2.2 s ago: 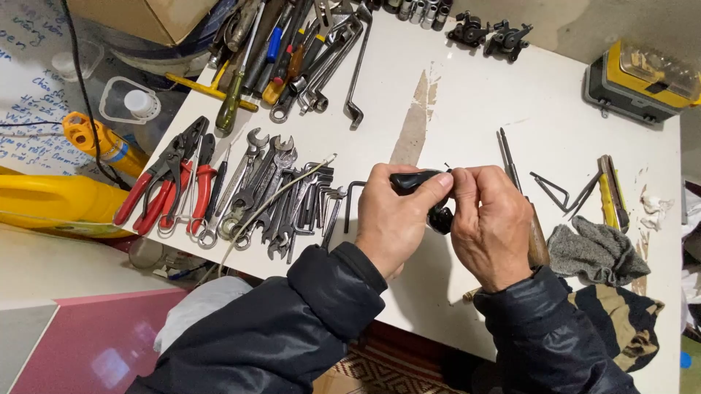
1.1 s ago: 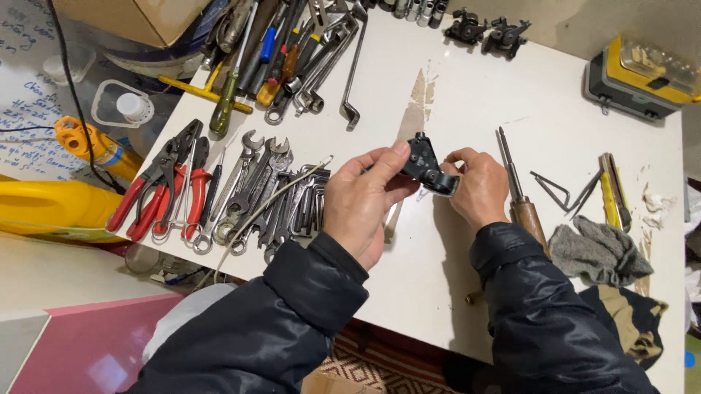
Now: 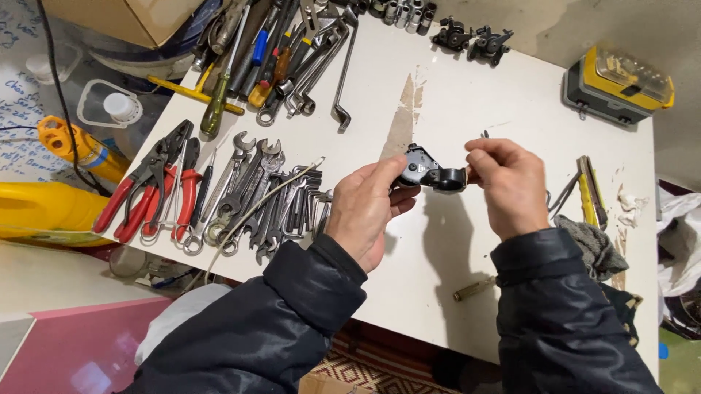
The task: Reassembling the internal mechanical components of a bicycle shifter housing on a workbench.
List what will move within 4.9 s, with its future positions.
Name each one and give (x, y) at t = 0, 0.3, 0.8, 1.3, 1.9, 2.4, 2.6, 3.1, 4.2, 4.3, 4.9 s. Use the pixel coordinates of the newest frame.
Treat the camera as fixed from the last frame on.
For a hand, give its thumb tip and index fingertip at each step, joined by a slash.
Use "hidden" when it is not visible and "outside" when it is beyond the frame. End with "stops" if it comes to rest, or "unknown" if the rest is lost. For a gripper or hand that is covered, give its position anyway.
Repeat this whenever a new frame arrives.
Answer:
black and silver bicycle shifter: (426, 171) (435, 176) (462, 193) (457, 225) (464, 228) (467, 224) (472, 221) (482, 216) (481, 209) (484, 209) (489, 219)
tiny dark screw: hidden hidden (495, 199) (492, 217) hidden hidden hidden hidden hidden hidden hidden
left hand: (406, 158)/(409, 168) (411, 166)/(422, 165) (444, 189)/(449, 176) (445, 184)/(471, 197) (467, 204)/(484, 197) (470, 209)/(479, 194) (476, 216)/(475, 193) (490, 229)/(483, 194) (491, 244)/(477, 187) (492, 246)/(479, 188) (483, 244)/(482, 215)
right hand: (472, 154)/(467, 144) (508, 177)/(506, 166) (503, 208)/(503, 199) (497, 224)/(502, 207) (483, 225)/(487, 214) (484, 224)/(488, 217) (485, 224)/(489, 217) (492, 222)/(496, 221) (500, 219)/(494, 215) (501, 223)/(498, 219) (505, 229)/(534, 180)

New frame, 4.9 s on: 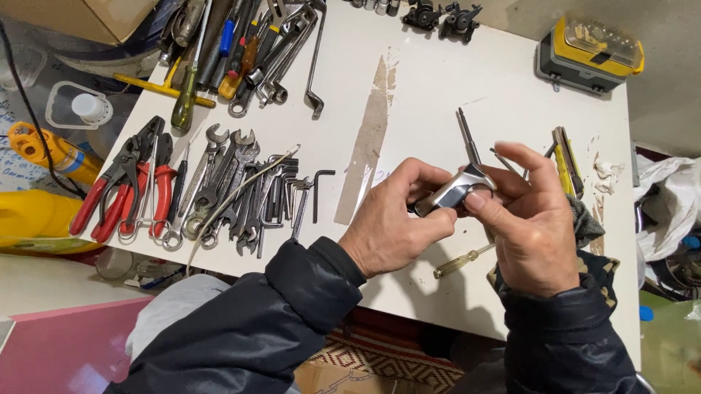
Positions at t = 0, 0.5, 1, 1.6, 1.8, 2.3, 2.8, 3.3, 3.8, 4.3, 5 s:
black and silver bicycle shifter: (456, 190) (459, 205) (459, 203) (442, 205) (438, 204) (434, 196) (437, 196) (445, 200) stops
clear-handled tester screwdriver: (464, 259) (464, 259) (464, 259) (464, 259) (464, 259) (454, 266) (462, 273) (492, 294) (603, 190) (522, 220) (520, 221)
left hand: (448, 215)/(448, 187) (458, 220)/(459, 189) (453, 206)/(461, 181) (435, 188)/(462, 187) (430, 183)/(456, 184) (432, 170)/(444, 182) (435, 170)/(443, 184) (439, 177)/(457, 182) (435, 172)/(454, 177) (431, 170)/(452, 179) (437, 172)/(454, 183)
right hand: (472, 200)/(499, 149) (475, 213)/(477, 184) (466, 207)/(475, 175) (498, 188)/(472, 172) (508, 188)/(482, 182) (431, 269)/(443, 249) (432, 268)/(447, 271) (482, 318)/(504, 285) (626, 210)/(641, 191) (537, 225)/(547, 217) (532, 224)/(541, 217)

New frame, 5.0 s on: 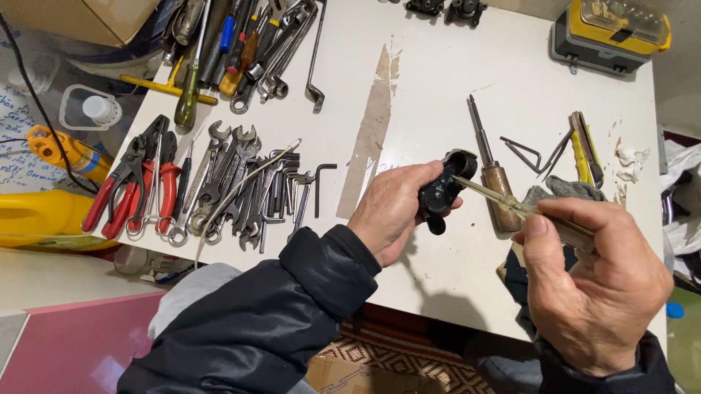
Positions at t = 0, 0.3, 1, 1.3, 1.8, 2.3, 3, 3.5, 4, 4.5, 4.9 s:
black and silver bicycle shifter: (445, 188) (445, 189) (445, 170) (446, 172) (443, 169) stops
clear-handled tester screwdriver: (524, 209) (520, 210) (525, 213) (525, 212) (524, 214) (513, 218) (509, 221) (508, 220) (507, 220) (509, 225) (507, 227)
left hand: (438, 161)/(457, 172) (437, 164)/(456, 176) (444, 184)/(454, 157) (448, 183)/(455, 158) (446, 181)/(449, 156) (439, 179)/(450, 157) (439, 179)/(445, 155) (439, 183)/(448, 164) stops
right hand: (538, 211)/(548, 205) (532, 212)/(541, 207) (534, 213)/(542, 208) (531, 211)/(537, 213) (532, 220)/(546, 199) (529, 218)/(545, 208) (510, 221)/(527, 215) (525, 217)/(541, 214) (519, 217)/(525, 211) (510, 232)/(529, 214) (493, 227)/(515, 217)

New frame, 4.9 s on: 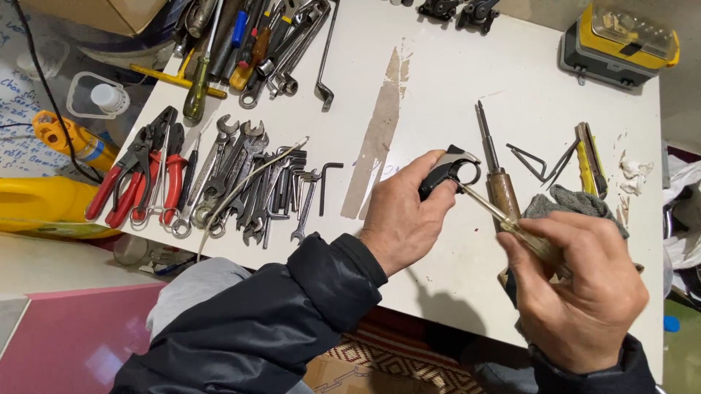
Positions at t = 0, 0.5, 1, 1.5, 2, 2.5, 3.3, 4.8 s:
black and silver bicycle shifter: (449, 172) (450, 175) (449, 179) (451, 178) (452, 180) (453, 183) (452, 182) (464, 185)
clear-handled tester screwdriver: (519, 231) (520, 228) (520, 228) (523, 230) (524, 227) (525, 229) (522, 230) (502, 230)
left hand: (451, 181)/(459, 167) (450, 186)/(460, 173) (451, 191)/(459, 174) (450, 188)/(459, 180) (450, 192)/(460, 174) (454, 193)/(459, 174) (453, 192)/(459, 173) (460, 201)/(465, 164)
right hand: (503, 231)/(526, 222) (520, 230)/(535, 225) (533, 223)/(549, 213) (523, 237)/(555, 208) (531, 226)/(547, 214) (538, 230)/(560, 220) (538, 225)/(538, 227) (502, 242)/(507, 229)

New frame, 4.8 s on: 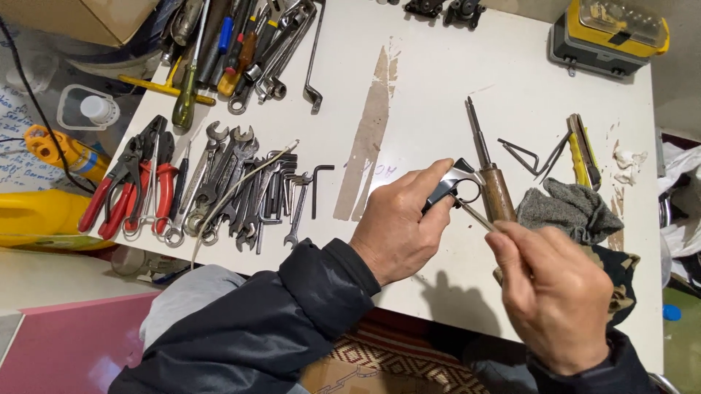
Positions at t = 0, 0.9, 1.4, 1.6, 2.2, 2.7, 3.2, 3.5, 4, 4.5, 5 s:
black and silver bicycle shifter: (451, 184) (454, 188) (451, 187) (454, 186) (453, 186) (450, 184) (448, 186) (448, 187) (447, 186) (452, 202) (470, 210)
clear-handled tester screwdriver: (491, 228) (494, 247) (496, 249) (485, 234) (483, 238) (478, 229) (480, 231) (480, 233) (480, 240) (535, 216) (522, 199)
left hand: (447, 200)/(451, 162) (449, 203)/(454, 167) (446, 203)/(450, 167) (447, 202)/(452, 165) (446, 202)/(451, 167) (442, 200)/(446, 164) (441, 203)/(445, 166) (442, 202)/(447, 167) (439, 202)/(445, 166) (456, 204)/(464, 184) (492, 226)/(477, 205)
right hand: (491, 240)/(496, 226) (480, 262)/(493, 250) (481, 258)/(494, 249) (484, 242)/(493, 236) (495, 239)/(486, 261) (485, 239)/(487, 231) (478, 237)/(486, 230) (484, 244)/(487, 245) (487, 232)/(468, 248) (497, 227)/(496, 199) (504, 214)/(491, 215)

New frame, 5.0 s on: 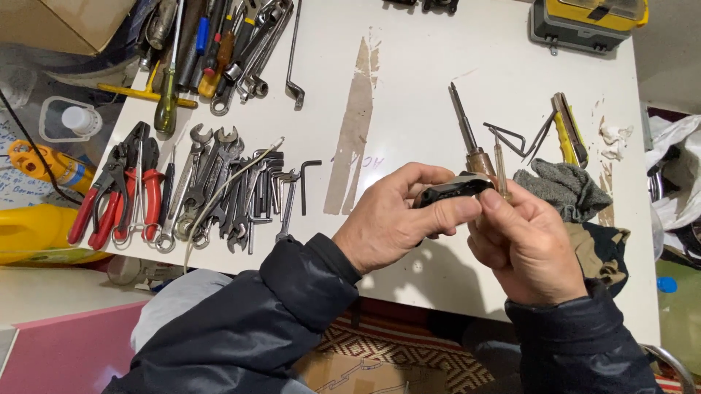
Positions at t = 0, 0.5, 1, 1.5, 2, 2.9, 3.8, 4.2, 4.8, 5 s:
black and silver bicycle shifter: (451, 194) (455, 194) (454, 188) (427, 179) (427, 181) (420, 180) stops
clear-handled tester screwdriver: (502, 178) (502, 178) (503, 172) (494, 224) (490, 225) (477, 227) (472, 225) (468, 225) (475, 231) (469, 227)
left hand: (470, 207)/(458, 188) (455, 205)/(456, 169) (451, 193)/(455, 172) (439, 184)/(430, 163) (437, 187)/(431, 165) (424, 187)/(420, 163) stops
right hand: (485, 195)/(473, 197) (484, 192)/(497, 203) (493, 182)/(500, 211) (480, 227)/(486, 205) (477, 228)/(483, 208) (473, 230)/(480, 236) (474, 227)/(472, 223) (474, 231)/(468, 227) (459, 236)/(478, 224) (475, 232)/(475, 224)

